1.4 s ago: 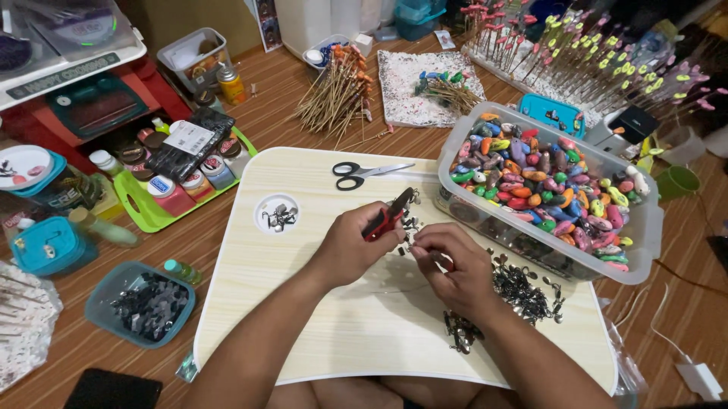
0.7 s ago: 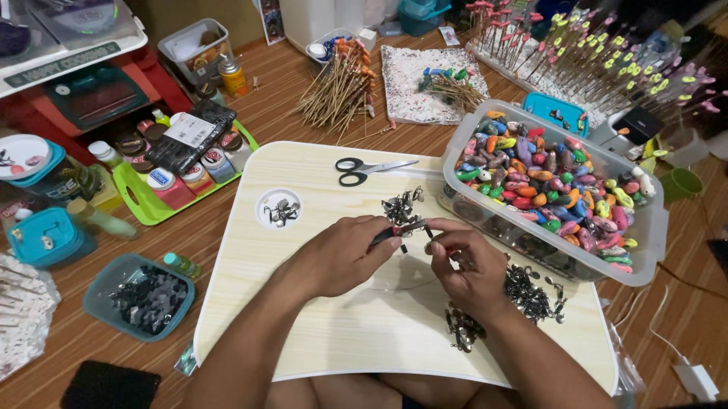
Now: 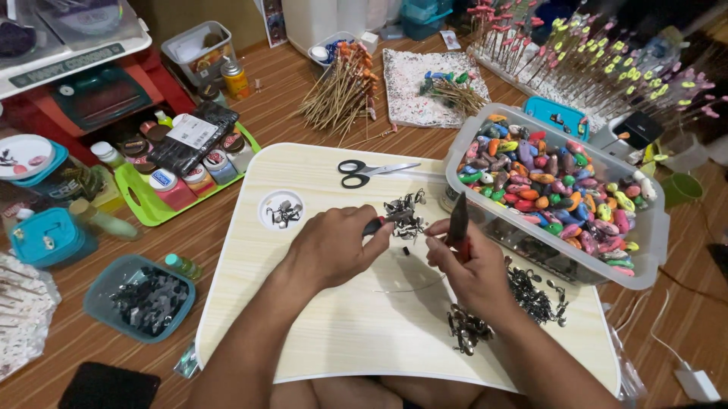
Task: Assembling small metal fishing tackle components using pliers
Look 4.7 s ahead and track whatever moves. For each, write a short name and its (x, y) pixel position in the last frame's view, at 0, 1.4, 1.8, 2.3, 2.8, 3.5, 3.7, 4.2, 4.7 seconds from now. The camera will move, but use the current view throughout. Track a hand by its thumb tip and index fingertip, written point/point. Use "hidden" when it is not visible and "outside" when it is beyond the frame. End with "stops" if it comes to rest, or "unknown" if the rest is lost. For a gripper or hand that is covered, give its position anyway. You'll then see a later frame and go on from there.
short red-and-black pliers: (373, 226) (359, 225) (362, 223) (364, 220) (347, 215) (353, 224) (357, 225) (346, 217) (356, 224)
long-nose pliers with red handles: (458, 233) (409, 262) (416, 259) (419, 259) (412, 276) (413, 276) (416, 271) (411, 277) (404, 265)
small metal hook with spinner blade: (411, 224) (394, 214) (400, 212) (403, 211) (388, 213) (388, 220) (392, 220) (386, 211) (391, 212)
left hand: (388, 228)/(369, 233) (374, 225)/(354, 235) (381, 220)/(362, 232) (386, 215)/(365, 233) (369, 214)/(338, 221) (377, 222)/(346, 230) (381, 222)/(352, 229) (370, 212)/(341, 221) (379, 220)/(352, 232)
right hand: (433, 243)/(434, 234) (411, 277)/(403, 228) (416, 270)/(411, 221) (418, 267)/(412, 219) (412, 281)/(405, 229) (405, 291)/(398, 229) (411, 292)/(403, 228) (411, 287)/(407, 228) (404, 278)/(406, 222)

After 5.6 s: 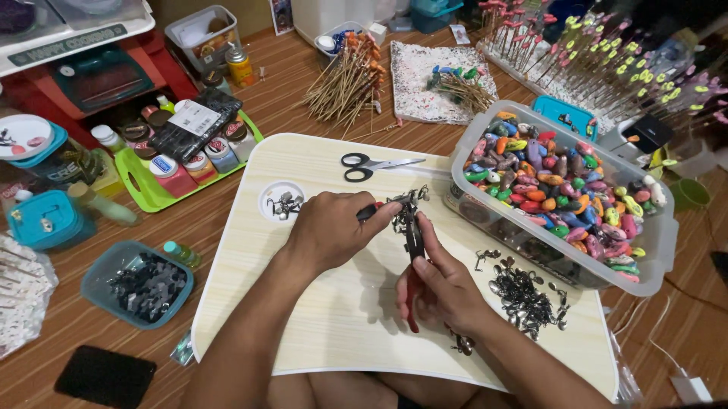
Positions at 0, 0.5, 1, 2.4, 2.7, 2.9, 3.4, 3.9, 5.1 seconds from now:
short red-and-black pliers: (367, 211) (356, 213) (367, 223) (359, 214) (338, 205) (340, 209) (357, 227) (382, 221) (382, 219)
long-nose pliers with red handles: (415, 254) (459, 233) (449, 248) (448, 240) (449, 242) (449, 241) (441, 240) (476, 219) (494, 224)
small metal hook with spinner blade: (408, 202) (395, 214) (401, 230) (399, 218) (382, 204) (385, 206) (407, 227) (436, 226) (440, 227)
left hand: (393, 208)/(371, 220) (376, 215)/(348, 215) (385, 225)/(361, 226) (383, 213)/(356, 220) (369, 203)/(344, 213) (369, 207)/(345, 217) (389, 221)/(362, 231) (395, 229)/(387, 208) (402, 223)/(394, 213)
right hand: (418, 260)/(419, 212) (461, 248)/(449, 219) (458, 261)/(441, 238) (452, 250)/(436, 227) (446, 257)/(434, 226) (442, 258)/(431, 229) (413, 241)/(414, 230) (451, 223)/(447, 226) (459, 226)/(456, 224)

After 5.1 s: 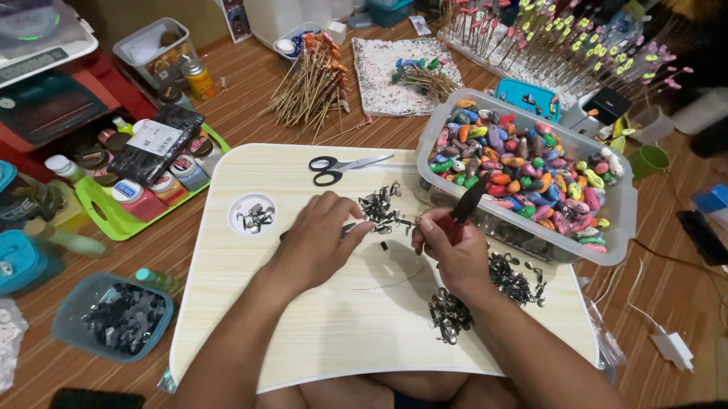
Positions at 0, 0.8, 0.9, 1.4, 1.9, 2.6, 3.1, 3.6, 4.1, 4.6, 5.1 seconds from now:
short red-and-black pliers: (328, 233) (294, 255) stops
long-nose pliers with red handles: (458, 216) (429, 268) (427, 269) (427, 268) (443, 238) (422, 226) (424, 237) (426, 240) (420, 246) (435, 230) (444, 209)
small metal hook with spinner blade: (407, 225) (387, 247) (386, 248) (386, 247) (359, 218) (374, 220) (375, 222) (375, 225) (373, 229) hidden hidden
left hand: (366, 227)/(358, 217) (380, 234)/(382, 232) (379, 235)/(382, 233) (380, 235)/(382, 234) (351, 208)/(355, 204) (369, 240)/(377, 216) (372, 237)/(382, 214) (369, 238)/(384, 216) (367, 242)/(381, 227) (282, 213)/(293, 204) (265, 210)/(263, 186)
right hand: (425, 222)/(423, 220) (393, 250)/(394, 247) (394, 250)/(394, 248) (395, 250)/(393, 248) (414, 240)/(413, 236) (418, 243)/(406, 222) (438, 251)/(415, 228) (438, 252)/(416, 231) (414, 260)/(414, 247) (433, 240)/(418, 215) (427, 218)/(421, 205)

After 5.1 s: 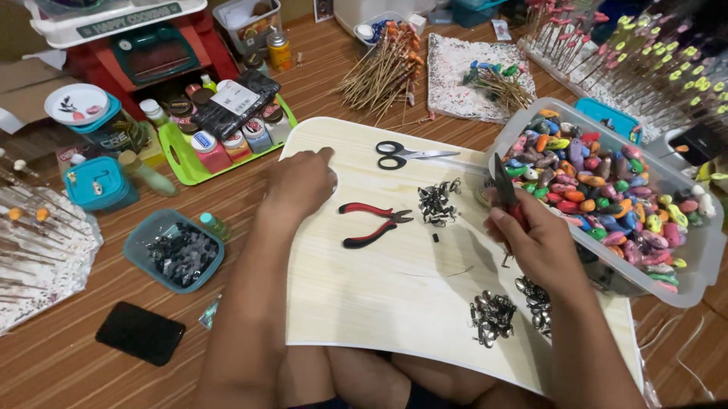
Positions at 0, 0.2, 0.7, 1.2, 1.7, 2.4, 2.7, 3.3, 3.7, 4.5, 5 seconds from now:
short red-and-black pliers: (377, 223) (377, 223) (390, 218) (395, 199) (439, 171) (357, 136) (307, 128) (427, 187) (445, 211) (397, 193) (357, 184)
long-nose pliers with red handles: (511, 206) (494, 207) (455, 218) (495, 211) (502, 223) (495, 229) (496, 225) (496, 238) (497, 242) (475, 224) (442, 255)
small metal hook with spinner blade: hidden hidden hidden (466, 204) (465, 216) (461, 215) (464, 216) (464, 220) (463, 219) (431, 194) (417, 191)
left hand: (328, 175)/(329, 153) (376, 196)/(380, 185) (384, 243)/(375, 203) (386, 219)/(372, 204) (424, 195)/(425, 190) (364, 144)/(357, 143) (316, 139)/(308, 132) (415, 198)/(418, 196) (432, 226)/(436, 216) (413, 202)/(391, 199) (402, 190)/(369, 195)
right hand: (491, 212)/(486, 198) (476, 219)/(476, 217) (457, 226)/(457, 214) (472, 220)/(484, 220) (471, 217)/(475, 220) (471, 219)/(472, 223) (473, 217)/(473, 223) (470, 221)/(473, 228) (468, 221)/(470, 232) (464, 230)/(457, 213) (443, 261)/(435, 209)

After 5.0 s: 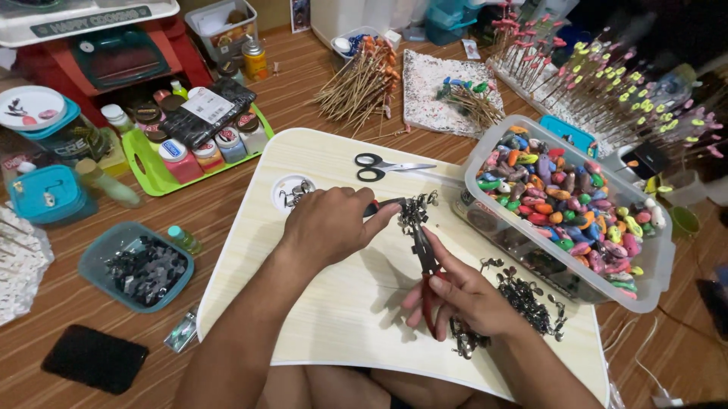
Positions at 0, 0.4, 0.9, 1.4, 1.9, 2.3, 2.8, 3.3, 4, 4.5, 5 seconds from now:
short red-and-black pliers: (371, 208) (376, 215) (380, 218) (386, 220) (379, 214) (381, 216) (389, 219) (391, 220) (394, 219) (375, 212) (380, 222)
long-nose pliers with red handles: (430, 272) (431, 272) (432, 270) (438, 270) (427, 278) (422, 272) (424, 263) (424, 264) (429, 264) (423, 283) (454, 257)
small metal hook with spinner blade: (407, 209) (411, 212) (412, 215) (415, 220) (412, 214) (413, 215) (420, 213) (422, 214) (426, 214) (408, 211) (411, 224)
left hand: (393, 208)/(359, 212) (399, 214)/(367, 216) (398, 219)/(370, 220) (403, 220)/(371, 224) (400, 212)/(364, 219) (401, 212)/(368, 223) (408, 216)/(375, 230) (412, 218)/(379, 229) (417, 217)/(387, 226) (394, 212)/(361, 216) (397, 224)/(369, 225)
right hand: (432, 278)/(423, 226) (436, 273)/(420, 227) (432, 282)/(426, 227) (430, 288)/(424, 228) (426, 285)/(423, 233) (421, 282)/(424, 227) (425, 272)/(429, 222) (424, 272)/(429, 222) (433, 270)/(438, 224) (421, 290)/(428, 230) (448, 264)/(437, 237)

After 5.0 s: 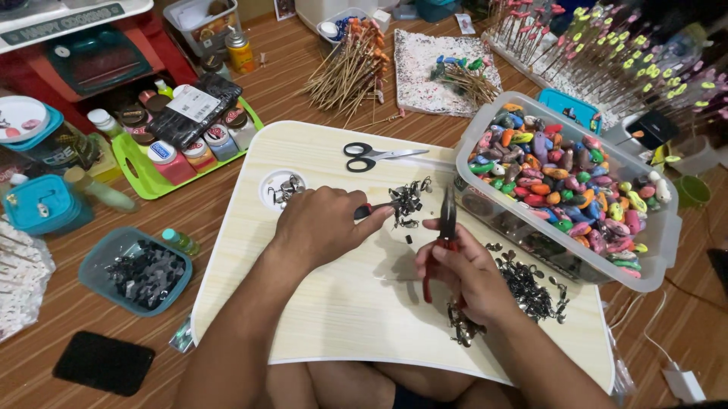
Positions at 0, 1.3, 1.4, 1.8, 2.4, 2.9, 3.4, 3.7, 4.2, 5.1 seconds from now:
short red-and-black pliers: (362, 211) (384, 229) (380, 225) (368, 234) (343, 236) stops
long-nose pliers with red handles: (445, 241) (475, 229) (474, 229) (474, 230) (459, 209) (470, 230) (465, 244) (460, 244) (447, 244) (469, 228)
small metal hook with spinner blade: (398, 211) (431, 232) (431, 233) (434, 236) (424, 226) (414, 215) (417, 222) (411, 220) (405, 221) (411, 220)
left hand: (383, 212)/(356, 215) (390, 235)/(373, 233) (383, 231)/(366, 224) (370, 245)/(359, 226) (416, 224)/(418, 222) (417, 230)/(426, 205) (413, 232)/(427, 214) (410, 232)/(424, 214) (400, 232)/(420, 220) (395, 230)/(405, 218)
right hand: (438, 249)/(427, 222) (453, 232)/(450, 234) (457, 231)/(450, 232) (458, 230)/(449, 230) (440, 213)/(435, 215) (467, 242)/(457, 214) (458, 251)/(444, 228) (454, 252)/(441, 230) (439, 259)/(435, 240) (443, 233)/(440, 218)

